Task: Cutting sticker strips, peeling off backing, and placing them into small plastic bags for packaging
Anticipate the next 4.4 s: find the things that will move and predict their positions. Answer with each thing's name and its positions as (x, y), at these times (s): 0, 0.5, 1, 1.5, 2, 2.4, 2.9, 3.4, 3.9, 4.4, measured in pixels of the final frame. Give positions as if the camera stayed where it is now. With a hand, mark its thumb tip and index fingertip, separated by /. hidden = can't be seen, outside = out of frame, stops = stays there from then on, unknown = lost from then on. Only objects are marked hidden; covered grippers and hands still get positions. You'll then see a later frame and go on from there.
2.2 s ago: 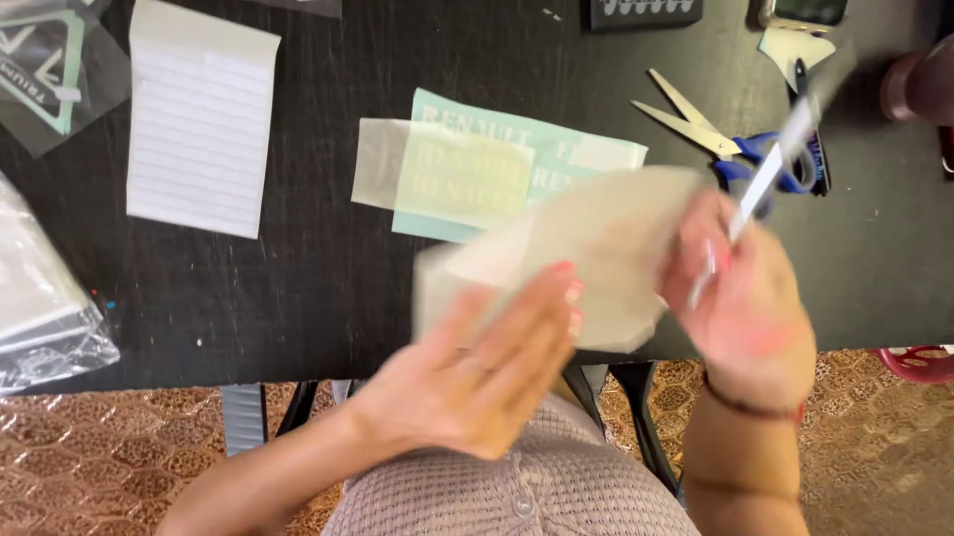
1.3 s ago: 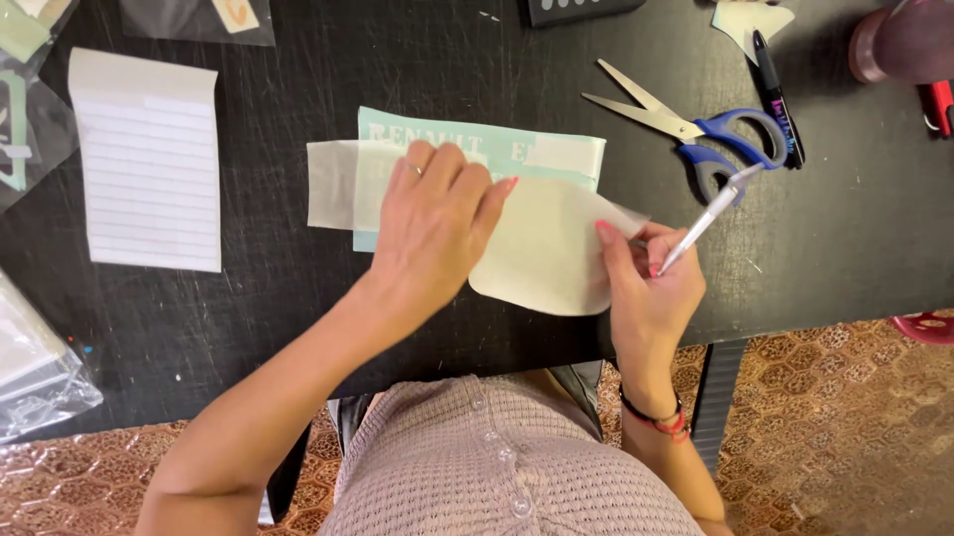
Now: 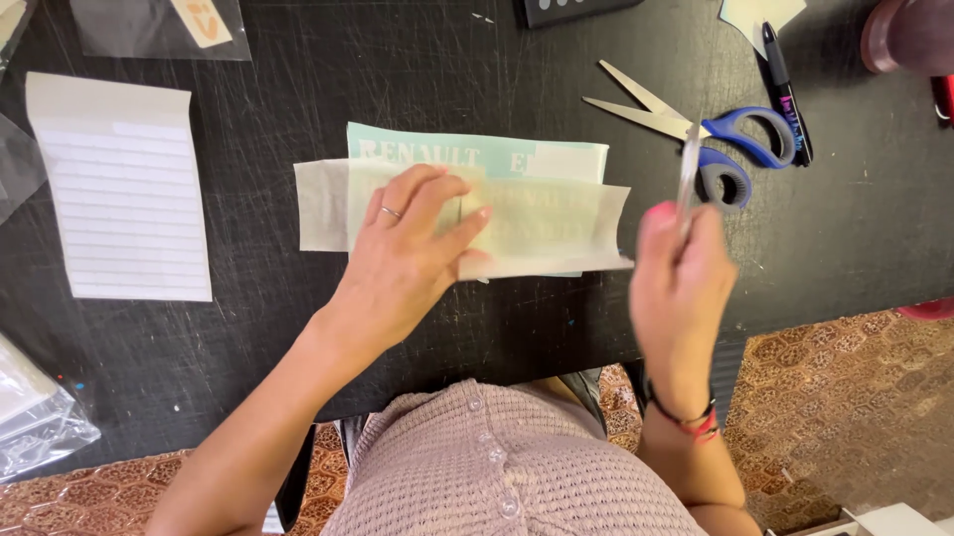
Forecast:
silver craft knife: (687, 179) (676, 210) stops
left hand: (491, 257)/(482, 214) (503, 285)/(489, 194) (492, 267)/(473, 190) (492, 274)/(473, 189) (480, 273)/(467, 180) (487, 276)/(461, 178) (468, 283)/(450, 227) (471, 321)/(440, 267) (458, 326)/(432, 277) (459, 324)/(430, 269)
right hand: (669, 206)/(665, 237) (539, 247)/(561, 179) (599, 234)/(594, 182) (575, 257)/(565, 207) (494, 257)/(477, 204) (580, 228)/(565, 175) (488, 236)/(469, 182) (441, 228)/(430, 174) (354, 247)/(327, 197) (448, 277)/(418, 222)

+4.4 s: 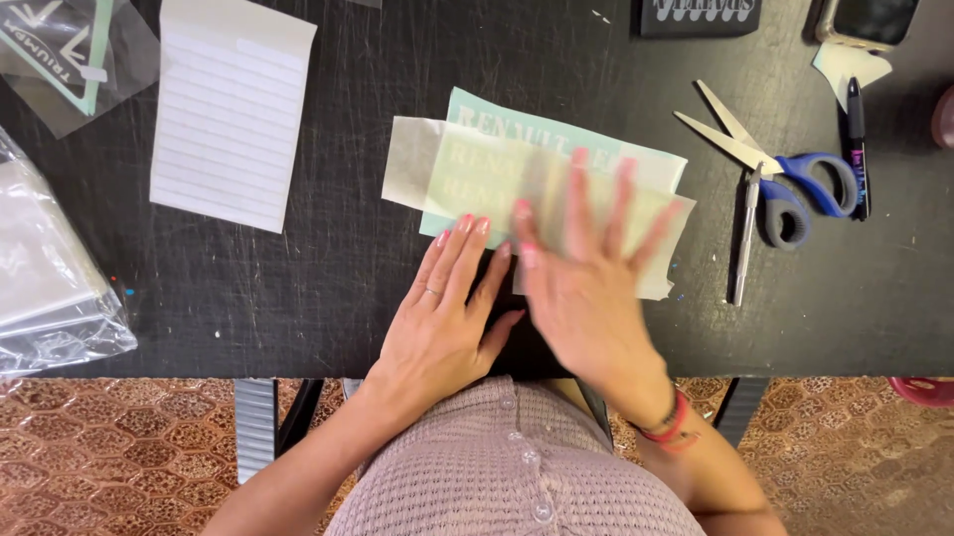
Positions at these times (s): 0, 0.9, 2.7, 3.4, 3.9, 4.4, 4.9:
blue-handled scissors: (766, 167) (766, 167) (766, 167) (766, 167) (766, 167) (766, 167) (947, 174)
mint green Renault sticker sheet: (540, 185) (540, 185) (541, 189) (543, 200) (585, 57) (531, 19) outside
translucent transfer tape piece: (604, 231) (604, 231) (606, 232) (602, 244) (586, 185) (522, 120) (503, 120)
left hand: (517, 307)/(502, 247) (491, 311)/(491, 279) (535, 320)/(535, 305) (550, 322)/(535, 305) (572, 202)/(528, 155) (511, 130)/(481, 73) (474, 110)/(465, 57)
right hand: (527, 255)/(501, 199) (615, 109)/(624, 70) (645, 140)/(654, 148) (616, 196)/(643, 194) (657, 181)/(653, 180) (796, 226)/(826, 189) (871, 206)/(908, 187)

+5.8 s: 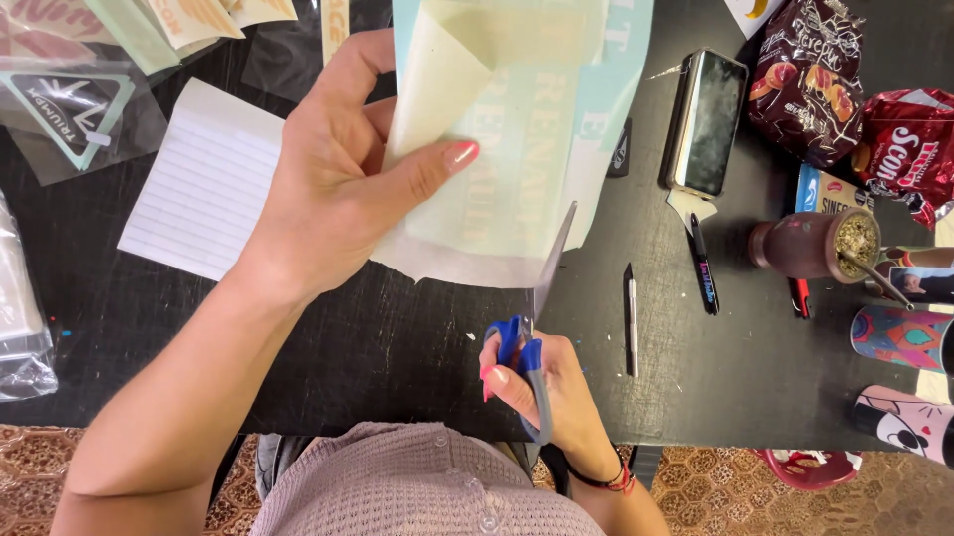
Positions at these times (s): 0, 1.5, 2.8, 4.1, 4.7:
blue-handled scissors: (529, 316) (543, 332) hidden (565, 295) (597, 292)
mint green Renault sticker sheet: (514, 89) (584, 122) (640, 172) (457, 242) (444, 253)
translucent transfer tape piece: (477, 156) (525, 233) (551, 310) (378, 283) (346, 284)
left hand: (465, 151)/(440, 63) (498, 234)/(471, 77) (517, 305)/(520, 184) (397, 266)/(462, 168) (373, 260)/(452, 186)
right hand: (485, 368)/(490, 393) (490, 348)/(494, 381) (529, 306)/(520, 308) (555, 359)/(549, 378) (581, 349)/(590, 371)

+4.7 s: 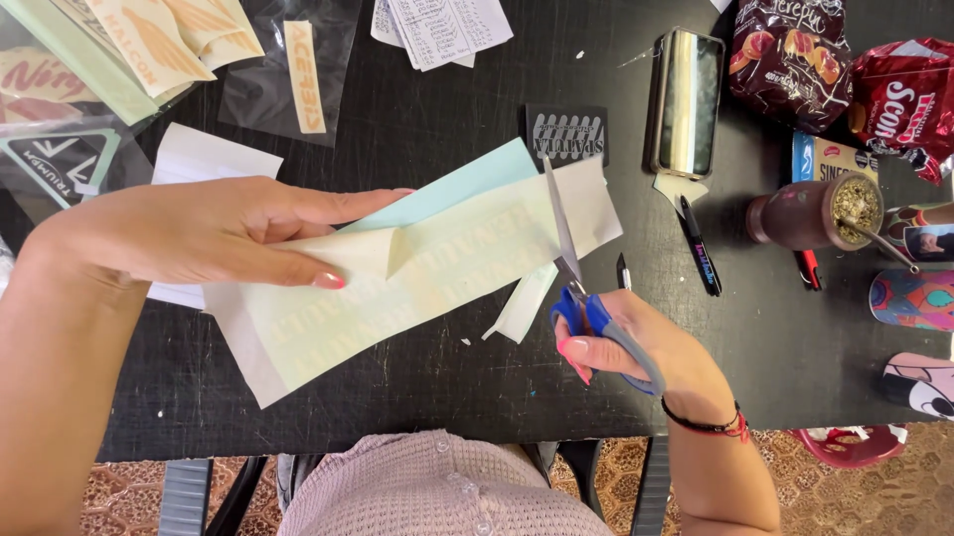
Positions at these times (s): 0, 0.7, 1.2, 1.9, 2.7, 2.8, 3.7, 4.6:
blue-handled scissors: (575, 287) (579, 283) (565, 276) (604, 209) (482, 342) (491, 335) (510, 293) (529, 294)
mint green Renault sticker sheet: (414, 265) (419, 266) (402, 255) (414, 286) (454, 75) (467, 74) (464, 66) (548, 63)
translucent transfer tape piece: (320, 305) (330, 305) (318, 290) (351, 280) (476, 16) (493, 14) outside (665, 15)
left hand: (341, 279)/(419, 199) (355, 279)/(434, 198) (344, 261)/(410, 195) (378, 180)/(426, 211) (457, 106)/(487, 65) (472, 100)/(511, 54) (472, 132)/(518, 106) (522, 214)/(514, 228)
right hand: (563, 346)/(579, 366) (551, 333)/(606, 373) (542, 332)/(586, 370) (517, 272)/(525, 248) (450, 405)/(467, 423) (458, 398)/(479, 425) (455, 344)/(479, 387) (454, 312)/(490, 384)

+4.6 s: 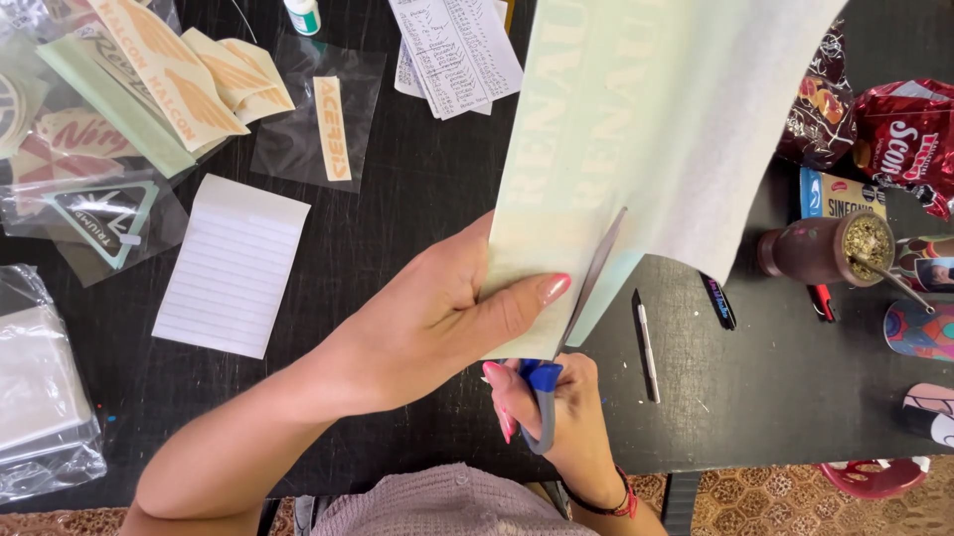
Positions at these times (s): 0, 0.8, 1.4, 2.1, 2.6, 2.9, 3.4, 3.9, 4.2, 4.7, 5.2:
blue-handled scissors: (555, 345) (570, 334) (624, 275) (670, 254) (668, 296) (630, 306) (562, 330) (552, 310) (575, 305) (558, 328) (690, 289)
mint green Renault sticker sheet: (581, 149) (602, 156) (604, 215) (617, 268) (620, 308) (567, 318) (392, 297) (383, 314) (377, 317) (464, 228) (477, 257)
translucent transfer tape piece: (693, 112) (739, 139) (754, 135) (772, 174) (743, 229) (638, 221) hidden hidden hidden hidden hidden
left hand: (558, 287)/(548, 296) (507, 256)/(496, 264) (531, 283)/(524, 283) (552, 310)/(537, 324) (568, 342)/(538, 361) (527, 333)/(513, 350) (411, 263)/(337, 290) (413, 277)/(335, 305) (408, 275)/(332, 303) (426, 234)/(447, 248) (435, 295)/(456, 282)
right hand: (482, 364)/(517, 435) (488, 378)/(506, 399) (493, 360)/(513, 370) (534, 351)/(532, 366) (574, 328)/(550, 352) (582, 328)/(549, 360) (542, 393)/(564, 417) (520, 370)/(568, 407) (538, 359)/(573, 409) (468, 367)/(489, 346) (652, 301)/(594, 315)

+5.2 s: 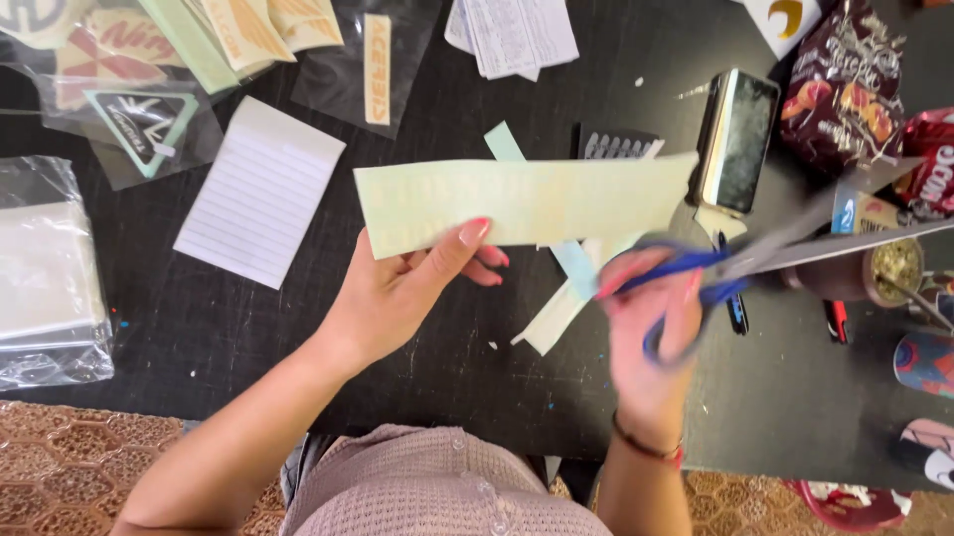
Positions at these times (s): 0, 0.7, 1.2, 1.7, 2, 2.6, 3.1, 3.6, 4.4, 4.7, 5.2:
blue-handled scissors: (730, 268) (539, 303) (530, 311) (481, 329) (584, 312) (626, 306) (634, 313) (629, 287) (507, 328) (506, 331) (524, 328)
mint green Renault sticker sheet: (522, 204) (539, 229) (520, 234) (410, 256) (443, 281) (500, 283) (504, 290) (475, 247) (497, 209) (497, 217) (529, 260)
left hand: (476, 234)/(495, 229) (500, 258)/(524, 232) (491, 266)/(512, 237) (435, 274)/(440, 274) (445, 321)/(454, 303) (380, 207)/(407, 254) (342, 203)/(369, 236) (461, 247)/(432, 292) (480, 222)/(454, 256) (481, 234)/(448, 269) (507, 276)/(469, 310)
right hand: (690, 275)/(625, 285) (478, 354)/(499, 392) (470, 354)/(491, 404) (437, 376)/(474, 432) (528, 338)/(513, 384) (538, 311)/(555, 311) (542, 321)/(557, 319) (581, 313)/(543, 327) (453, 366)/(479, 408) (450, 366)/(487, 420) (456, 358)/(482, 403)

